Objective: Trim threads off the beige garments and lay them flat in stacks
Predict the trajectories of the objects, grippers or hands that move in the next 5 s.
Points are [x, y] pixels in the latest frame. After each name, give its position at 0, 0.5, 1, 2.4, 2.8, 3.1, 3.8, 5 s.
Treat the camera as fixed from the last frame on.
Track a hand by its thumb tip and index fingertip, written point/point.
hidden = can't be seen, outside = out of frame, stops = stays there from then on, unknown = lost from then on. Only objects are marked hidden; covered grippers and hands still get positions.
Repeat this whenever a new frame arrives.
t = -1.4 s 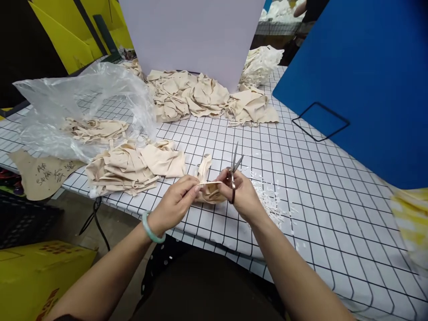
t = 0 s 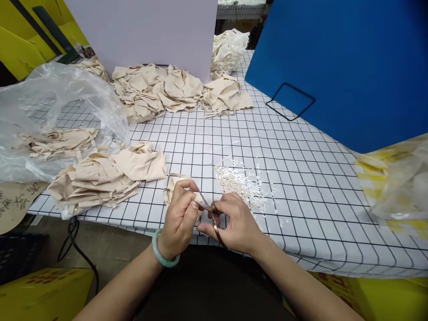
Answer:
metal scissors: [211, 210] [209, 210] [218, 211] [202, 176] [188, 187] [241, 160] [169, 148] [211, 193]
beige garment: [178, 189] [176, 190] [177, 194] [177, 203] [175, 188] [165, 212] [160, 64] [160, 64]
beige garment: [142, 164] [142, 164] [142, 164] [142, 164] [142, 164] [142, 164] [138, 164] [172, 192]
left hand: [194, 200]/[202, 211] [197, 203]/[206, 213] [209, 202]/[213, 215] [108, 212]/[121, 218] [146, 206]/[153, 208] unknown
right hand: [195, 226]/[217, 224] [194, 226]/[217, 226] [205, 221]/[227, 229] [195, 180]/[194, 174] [187, 196]/[185, 185] [199, 189]/[202, 183] [167, 155]/[168, 150] [197, 199]/[200, 195]

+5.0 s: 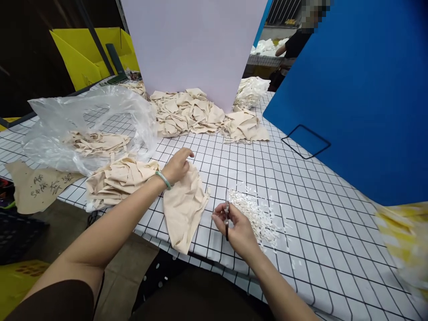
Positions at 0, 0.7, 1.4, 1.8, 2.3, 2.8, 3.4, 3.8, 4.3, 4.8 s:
metal scissors: [227, 214] [223, 283] [216, 169] [199, 215] [190, 175] [195, 203] [222, 232] [222, 232] [222, 233] [243, 235]
beige garment: [183, 205] [186, 197] [203, 199] [193, 194] [199, 208] [189, 200] [179, 218] [178, 218] [178, 218] [189, 217]
left hand: [186, 165]/[195, 162] [189, 216]/[195, 213] [181, 220]/[184, 221] [177, 212]/[183, 224] [179, 218]/[189, 226] [184, 203]/[194, 216] [207, 219]/[213, 234] [210, 223]/[216, 236] [212, 226]/[219, 238] [237, 226]/[242, 239]
right hand: [213, 217]/[215, 213] [211, 286]/[212, 278] [200, 187]/[202, 182] [187, 218]/[190, 209] [181, 185]/[192, 185] [174, 221]/[184, 220] [208, 249]/[224, 248] [208, 248]/[230, 251] [207, 249]/[231, 252] [231, 242]/[258, 258]

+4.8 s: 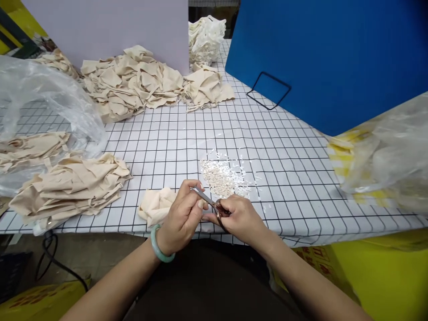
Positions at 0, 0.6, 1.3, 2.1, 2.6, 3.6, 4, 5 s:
metal scissors: [213, 204] [237, 175] [178, 188] [174, 170] [192, 196] [194, 204] [208, 205] [190, 192]
beige garment: [158, 205] [150, 190] [147, 182] [141, 183] [140, 186] [151, 185] [157, 188] [150, 193]
left hand: [201, 200]/[208, 210] [140, 156]/[141, 164] [156, 196]/[156, 204] [152, 194]/[164, 202] [161, 192]/[174, 198] [178, 199]/[187, 205] [195, 198]/[201, 208] [154, 203]/[163, 215]
right hand: [201, 215]/[229, 220] [219, 180]/[232, 184] [165, 196]/[173, 188] [150, 195]/[160, 183] [178, 212]/[189, 202] [180, 220]/[203, 219] [195, 215]/[218, 222] [177, 207]/[181, 196]

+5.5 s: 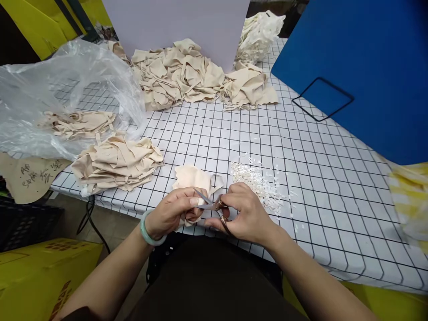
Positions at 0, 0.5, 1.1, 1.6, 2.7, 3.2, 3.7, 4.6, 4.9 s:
metal scissors: [215, 205] [216, 207] [231, 193] [231, 186] [224, 201] [202, 178] [185, 125] [234, 174] [236, 135]
beige garment: [193, 183] [193, 182] [192, 181] [195, 183] [199, 184] [193, 199] [190, 149] [184, 49] [184, 49]
beige garment: hidden hidden hidden hidden [119, 156] [119, 156] [119, 156] [203, 180] [205, 166]
left hand: [201, 199]/[200, 210] [208, 200]/[198, 215] [211, 196]/[210, 208] [204, 188]/[209, 196] [200, 189]/[206, 196] [183, 192]/[196, 185] [196, 170]/[199, 168] [178, 180]/[184, 171] [179, 182]/[183, 178]
right hand: [204, 222]/[227, 217] [205, 222]/[230, 219] [214, 200]/[229, 206] [207, 196]/[207, 195] [209, 213]/[222, 210] [200, 183]/[203, 178] [173, 130]/[182, 127] [208, 185]/[219, 180] [217, 150]/[225, 144]

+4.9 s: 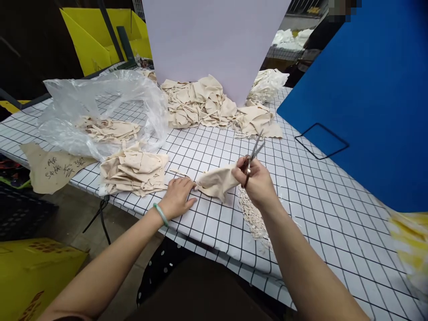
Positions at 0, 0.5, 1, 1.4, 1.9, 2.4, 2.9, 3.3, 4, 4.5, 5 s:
metal scissors: [251, 160] [232, 170] [215, 168] [209, 164] [216, 200] [217, 210] [228, 217] [239, 231] [243, 232] [274, 232] [254, 217]
beige garment: [217, 183] [213, 178] [210, 181] [198, 178] [200, 186] [207, 188] [208, 186] [214, 190] [217, 190] [225, 192] [214, 205]
left hand: [190, 194]/[194, 191] [196, 182]/[197, 184] [196, 181]/[198, 184] [188, 187]/[190, 193] [199, 204]/[204, 214] [205, 203]/[210, 216] [212, 207]/[219, 219] [233, 217]/[240, 230] [241, 222]/[247, 235] [265, 221]/[264, 234] [194, 203]/[198, 202]
right hand: [233, 170]/[239, 166] [222, 175]/[227, 172] [210, 177]/[207, 169] [205, 172]/[203, 166] [210, 207]/[211, 205] [211, 218]/[212, 215] [212, 232]/[223, 228] [226, 244]/[248, 251] [231, 243]/[251, 253] [261, 233]/[277, 252] [236, 220]/[244, 215]

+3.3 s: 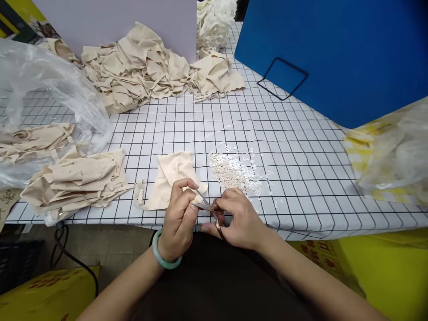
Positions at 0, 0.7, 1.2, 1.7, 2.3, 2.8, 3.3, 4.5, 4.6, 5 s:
metal scissors: [211, 208] [215, 207] [246, 195] [223, 188] [188, 182] [188, 165] [190, 204] [200, 208] [201, 207] [226, 201]
beige garment: [173, 177] [179, 175] [190, 173] [188, 188] [158, 190] [155, 194] [173, 203] [171, 193] [171, 192] [183, 188]
left hand: [194, 201]/[206, 211] [204, 203]/[215, 213] [231, 190]/[233, 203] [163, 195]/[167, 193] [155, 215]/[169, 219] [164, 210]/[176, 213] [158, 189]/[172, 198] [186, 205]/[198, 215] [187, 204]/[199, 215] [217, 194]/[222, 207]
right hand: [198, 228]/[223, 223] [203, 225]/[227, 224] [233, 200]/[252, 211] [206, 198]/[214, 189] [166, 191]/[172, 187] [165, 186]/[174, 180] [168, 218]/[177, 211] [186, 225]/[213, 224] [188, 224]/[215, 224] [215, 210]/[241, 221]

